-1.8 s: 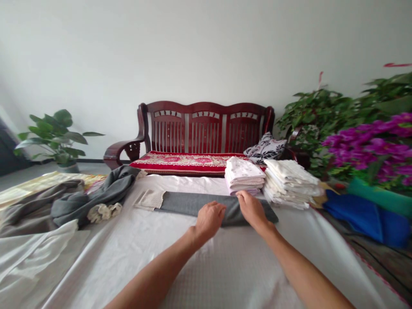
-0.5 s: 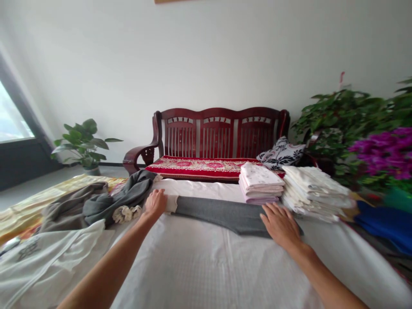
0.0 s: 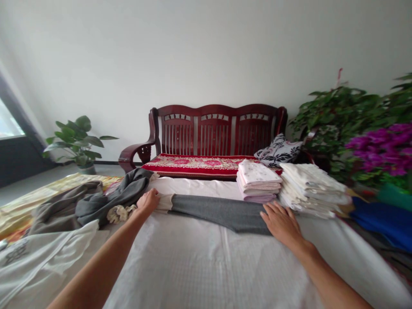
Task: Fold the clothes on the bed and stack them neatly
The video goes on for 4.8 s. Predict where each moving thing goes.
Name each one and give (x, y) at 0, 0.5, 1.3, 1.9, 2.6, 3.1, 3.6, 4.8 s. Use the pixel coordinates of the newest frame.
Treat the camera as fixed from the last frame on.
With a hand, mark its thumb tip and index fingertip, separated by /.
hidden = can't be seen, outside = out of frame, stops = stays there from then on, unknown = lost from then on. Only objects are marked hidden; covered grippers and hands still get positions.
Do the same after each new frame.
gray pants with cream cuffs: (222, 213) (222, 213) (220, 216) (221, 223) (228, 224) stops
right hand: (265, 212)/(263, 205) (276, 209)/(268, 206) (313, 235)/(296, 229) (299, 253)/(285, 251) (259, 227)/(259, 213) (263, 228)/(262, 213) stops

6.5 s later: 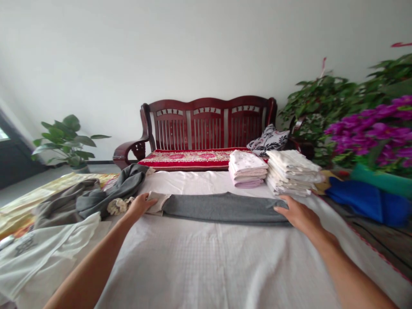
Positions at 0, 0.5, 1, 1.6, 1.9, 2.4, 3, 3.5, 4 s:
left hand: (157, 200)/(153, 201) (157, 198)/(153, 202) (153, 200)/(149, 192) (206, 216)/(214, 206) (204, 214)/(209, 203) (196, 209)/(200, 203) (218, 215)/(221, 200) (228, 218)/(232, 204) (215, 221)/(219, 206)
right hand: (276, 205)/(280, 197) (278, 203)/(280, 202) (284, 199)/(283, 199) (229, 190)/(233, 193) (236, 187)/(236, 187) (252, 205)/(251, 192) (249, 213)/(243, 205) (230, 206)/(229, 194) (266, 218)/(262, 218)

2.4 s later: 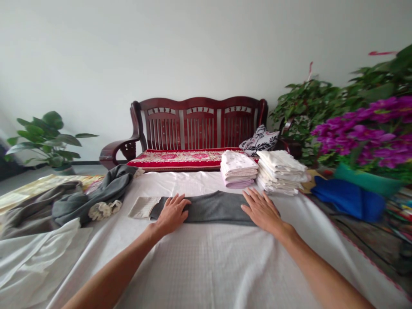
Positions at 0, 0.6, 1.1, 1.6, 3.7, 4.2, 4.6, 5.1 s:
gray pants with cream cuffs: (209, 208) (209, 208) (209, 208) (209, 208) (207, 208) (206, 186) (209, 210) (210, 209)
left hand: (186, 211)/(191, 204) (209, 216)/(212, 201) (219, 219)/(223, 204) (205, 223)/(210, 207) (147, 205)/(150, 200) (134, 192)/(138, 187) (134, 210)/(141, 205) (134, 212)/(140, 208)
right hand: (243, 205)/(242, 192) (240, 214)/(234, 205) (221, 207)/(221, 195) (256, 218)/(252, 218) (260, 204)/(257, 201) (271, 188)/(266, 187) (270, 220)/(253, 211) (227, 222)/(225, 224)

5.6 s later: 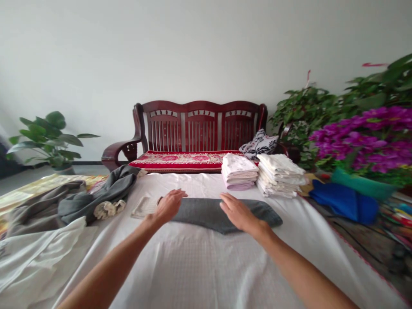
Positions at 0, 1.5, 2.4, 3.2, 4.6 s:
left hand: (179, 198)/(187, 197) (147, 204)/(150, 198) unknown
right hand: (221, 203)/(217, 196) (251, 212)/(250, 202) (251, 211)/(249, 202) (251, 211)/(249, 203) (253, 214)/(246, 214)

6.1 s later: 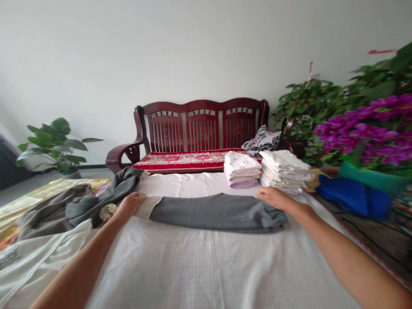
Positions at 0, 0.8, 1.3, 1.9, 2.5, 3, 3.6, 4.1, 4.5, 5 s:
left hand: (145, 197)/(145, 198) (157, 213)/(162, 204) (155, 214)/(160, 206) (155, 217)/(158, 216) (167, 214)/(168, 214) (232, 213)/(234, 204) (231, 223)/(231, 205) (207, 220)/(207, 204) (188, 214)/(185, 200) (179, 210)/(175, 198)
right hand: (254, 195)/(260, 202) (272, 217)/(265, 217) (270, 226)/(264, 223) (263, 224)/(263, 227) (267, 215)/(264, 218) (247, 208)/(243, 198) (236, 215)/(234, 201) (237, 215)/(234, 201) (241, 214)/(241, 200) (252, 211)/(253, 199)

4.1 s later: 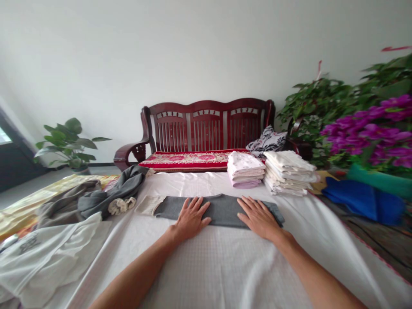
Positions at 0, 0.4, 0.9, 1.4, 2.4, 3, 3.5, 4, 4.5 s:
gray pants with cream cuffs: (214, 210) (214, 210) (214, 210) (214, 211) (214, 209) (224, 209) (223, 212) (235, 211) (237, 212)
left hand: (209, 218)/(210, 202) (191, 211)/(189, 198) (183, 207)/(178, 196) (153, 199)/(151, 194) (180, 194)/(177, 186) (198, 211)/(195, 195) (192, 213)/(192, 194) (197, 216)/(206, 202) (200, 220)/(214, 208)
right hand: (240, 215)/(237, 201) (244, 213)/(244, 200) (254, 211)/(256, 199) (256, 210)/(255, 200) (238, 209)/(232, 207) (197, 199)/(198, 198) (219, 186)/(217, 179) (260, 196)/(255, 186) (270, 208)/(264, 195)

